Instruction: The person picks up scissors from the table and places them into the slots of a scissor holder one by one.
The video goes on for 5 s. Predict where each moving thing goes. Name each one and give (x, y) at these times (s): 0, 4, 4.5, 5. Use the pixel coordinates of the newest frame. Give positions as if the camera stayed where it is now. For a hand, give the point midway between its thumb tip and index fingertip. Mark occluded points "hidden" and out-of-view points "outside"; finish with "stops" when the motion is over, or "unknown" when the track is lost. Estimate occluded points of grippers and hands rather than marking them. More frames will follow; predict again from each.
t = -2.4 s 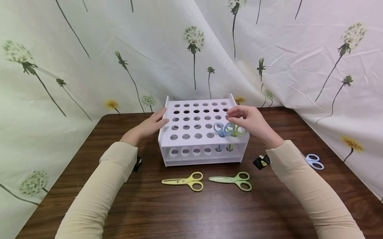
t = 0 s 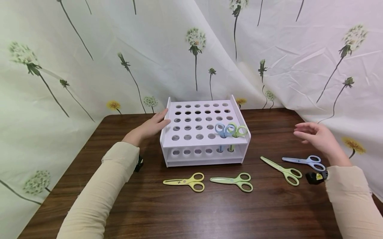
light blue scissors: (304, 161) (304, 160) (303, 153) (302, 145)
right hand: (286, 130) (305, 158) unknown

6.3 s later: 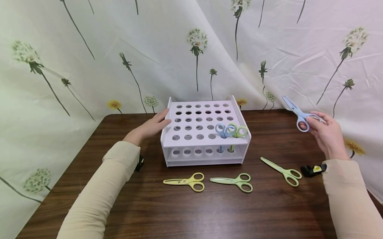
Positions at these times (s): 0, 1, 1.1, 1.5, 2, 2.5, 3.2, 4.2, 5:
light blue scissors: (300, 114) (283, 92) (282, 91) (273, 87) (261, 86) (244, 88) (232, 97) (224, 112) (220, 119)
right hand: (299, 115) (284, 91) (282, 90) (275, 85) (263, 82) (246, 83) (232, 88) (220, 98) (213, 106)

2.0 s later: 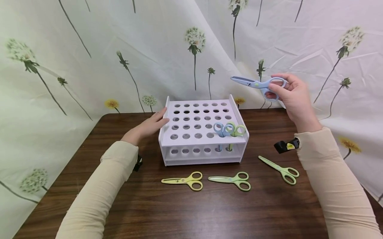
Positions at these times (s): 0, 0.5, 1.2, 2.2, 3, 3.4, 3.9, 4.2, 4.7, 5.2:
light blue scissors: (259, 85) (242, 87) (230, 96) (222, 112) (218, 119) (216, 122) (214, 126) (213, 128) (213, 130) (212, 133)
right hand: (261, 81) (244, 82) (230, 87) (218, 97) (211, 105) (207, 109) (205, 114) (203, 118) (201, 121) (200, 125)

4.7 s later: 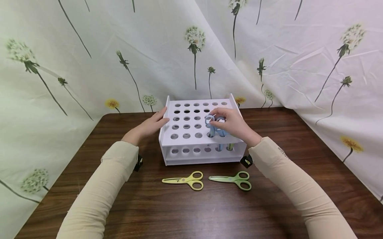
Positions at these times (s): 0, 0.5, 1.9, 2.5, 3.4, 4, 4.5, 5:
right hand: (201, 120) (200, 124) (209, 119) (226, 117) (257, 129) (263, 138) (260, 148) (261, 156)

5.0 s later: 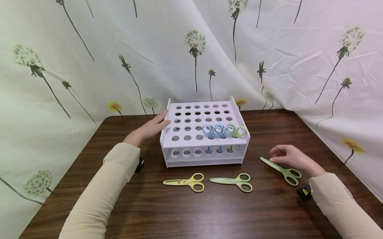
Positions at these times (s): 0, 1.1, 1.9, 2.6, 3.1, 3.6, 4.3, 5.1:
light green scissors: (282, 171) (281, 170) (279, 162) (278, 155) (279, 148) (280, 145) (278, 134) (273, 119)
right hand: (262, 157) (266, 167) (265, 159) (262, 152) (266, 146) (268, 137) (265, 133) (262, 124)

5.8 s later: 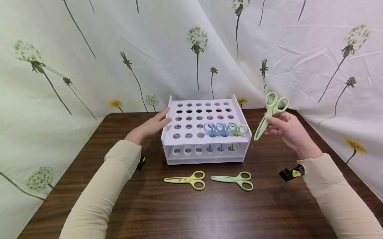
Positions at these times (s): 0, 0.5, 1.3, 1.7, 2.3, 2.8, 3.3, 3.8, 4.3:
light green scissors: (269, 116) (256, 114) (240, 110) (227, 110) (213, 113) (207, 118) (204, 123) (203, 127) (202, 132)
right hand: (258, 118) (248, 115) (233, 109) (221, 108) (207, 110) (201, 116) (199, 120) (198, 124) (199, 127)

